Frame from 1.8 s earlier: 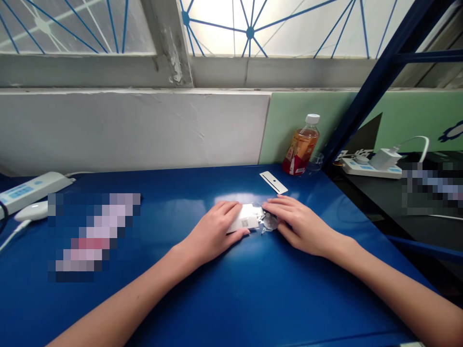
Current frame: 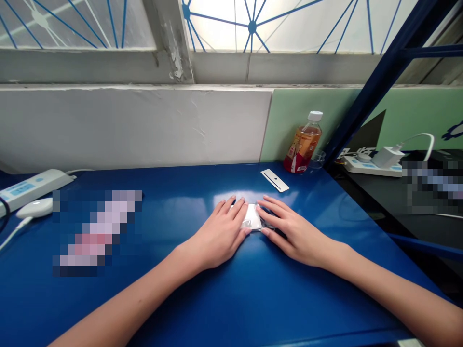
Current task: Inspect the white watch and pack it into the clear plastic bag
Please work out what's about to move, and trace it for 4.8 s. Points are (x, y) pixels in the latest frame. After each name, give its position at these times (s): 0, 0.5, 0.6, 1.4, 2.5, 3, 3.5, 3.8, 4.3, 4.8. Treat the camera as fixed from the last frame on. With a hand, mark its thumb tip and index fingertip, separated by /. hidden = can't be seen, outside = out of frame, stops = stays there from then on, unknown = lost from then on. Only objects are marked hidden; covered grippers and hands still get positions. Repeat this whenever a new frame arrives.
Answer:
clear plastic bag with white insert: (250, 218) (251, 219) (253, 219) (260, 224) (265, 232) (258, 227) (257, 224) (257, 223) stops
left hand: (251, 229)/(250, 206) (251, 229)/(251, 207) (251, 229)/(251, 206) (255, 237)/(264, 213) (262, 266)/(258, 206) (257, 256)/(249, 205) (257, 252)/(248, 202) (257, 251)/(249, 203) (257, 251)/(248, 202) (243, 234)/(246, 201)
right hand: (264, 231)/(253, 212) (264, 234)/(252, 212) (264, 235)/(251, 212) (273, 218)/(259, 209) (270, 228)/(261, 201) (272, 250)/(261, 198) (270, 245)/(261, 196) (270, 244)/(261, 196) (271, 243)/(261, 195) (272, 217)/(261, 200)

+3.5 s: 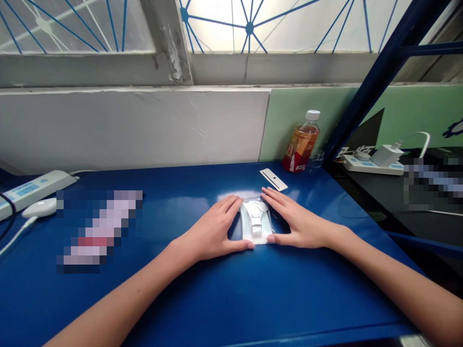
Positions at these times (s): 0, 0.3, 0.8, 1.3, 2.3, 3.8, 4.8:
clear plastic bag with white insert: (255, 223) (255, 222) (255, 221) (252, 221) (252, 218) stops
left hand: (256, 250)/(246, 201) (255, 249)/(247, 202) (255, 249)/(247, 201) (241, 232)/(244, 200) (242, 238)/(238, 202) (240, 216)/(246, 214) (247, 236)/(240, 199)
right hand: (269, 243)/(259, 195) (268, 242)/(260, 195) (270, 241)/(260, 194) (270, 215)/(260, 199) (271, 233)/(261, 197) (275, 216)/(262, 210) (267, 235)/(260, 199)

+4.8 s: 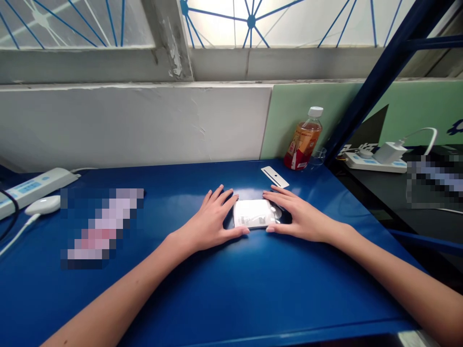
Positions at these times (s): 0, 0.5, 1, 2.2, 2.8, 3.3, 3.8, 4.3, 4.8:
white wristwatch: hidden hidden hidden hidden (269, 208) (271, 207) (272, 210) (291, 195) (311, 186)
left hand: (248, 233)/(241, 196) (249, 233)/(238, 193) (251, 226)/(249, 200) (245, 229)/(248, 206) (253, 225)/(248, 203) (250, 224)/(246, 199) (252, 228)/(248, 201) (250, 223)/(245, 198) (252, 227)/(243, 196)
right hand: (268, 232)/(261, 196) (272, 208)/(264, 193) (268, 218)/(259, 198) (279, 210)/(260, 205) (270, 222)/(261, 205) (279, 214)/(270, 205) (270, 222)/(260, 205) (285, 199)/(286, 195) (313, 168)/(305, 190)

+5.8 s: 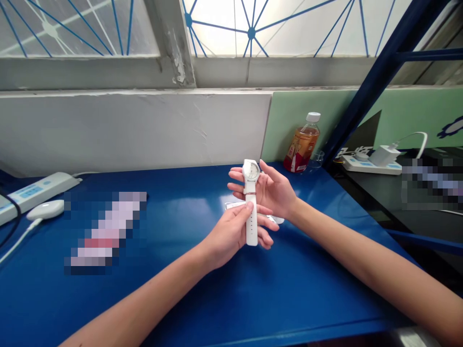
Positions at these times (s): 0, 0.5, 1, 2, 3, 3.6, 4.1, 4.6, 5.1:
white wristwatch: (251, 176) (254, 180) (255, 180) (255, 180) (256, 181) (260, 180) (253, 180) (258, 182) (258, 181)
left hand: (255, 202)/(271, 213) (262, 210)/(282, 225) (259, 210)/(278, 220) (261, 209)/(276, 219) (261, 209)/(280, 220) (262, 209)/(271, 211) (262, 208)/(274, 219) (270, 213)/(282, 220) (267, 212)/(283, 220)
right hand: (254, 165)/(235, 169) (248, 178)/(234, 178) (261, 162)/(232, 178) (261, 164)/(233, 177) (257, 171)/(234, 181) (257, 165)/(249, 176) (249, 179)/(236, 174) (249, 184)/(236, 178) (258, 163)/(234, 176)

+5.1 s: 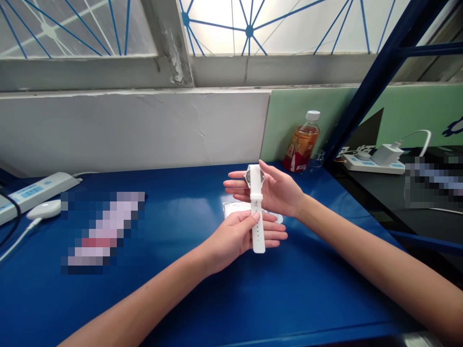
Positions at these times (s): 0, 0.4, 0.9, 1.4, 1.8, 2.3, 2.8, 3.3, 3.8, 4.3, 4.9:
white wristwatch: (255, 180) (254, 182) (254, 181) (267, 171) (253, 185) (257, 196) (254, 195) (253, 192) (241, 182) (260, 206) (277, 201)
clear plastic bag with white insert: (245, 209) (245, 209) (245, 209) (245, 209) (245, 209) (245, 209) (245, 209) (245, 209) (245, 209) (263, 218) (249, 212)
left hand: (264, 212)/(280, 221) (261, 211)/(279, 220) (263, 210)/(279, 220) (233, 187)/(260, 199) (261, 205)/(268, 202) (274, 215)/(279, 222) (264, 211)/(273, 215) (260, 206)/(268, 212) (239, 196)/(241, 187) (254, 215)/(259, 196) (248, 222)/(247, 199)
right hand: (256, 162)/(230, 176) (259, 160)/(232, 177) (258, 165)/(232, 177) (269, 150)/(266, 158) (247, 172)/(237, 180) (255, 162)/(232, 177) (261, 154)/(233, 179) (258, 156)/(234, 178) (276, 177)/(259, 177) (271, 201)/(266, 198) (286, 195)/(282, 196)

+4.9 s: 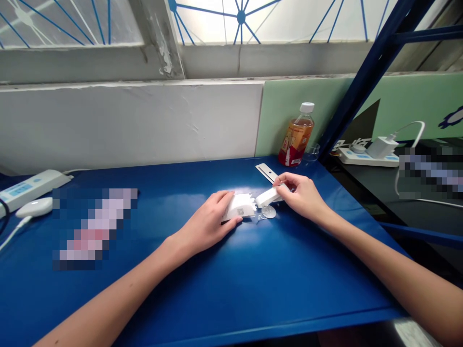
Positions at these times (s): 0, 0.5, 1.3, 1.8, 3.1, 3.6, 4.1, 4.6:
white wristwatch: (270, 196) (264, 201) (258, 200) (254, 203) hidden hidden hidden hidden
right hand: (279, 189)/(275, 190) (269, 196)/(268, 196) (267, 205)/(262, 202) (268, 204)/(257, 198) (274, 196)/(266, 189) (259, 217)/(249, 202) stops

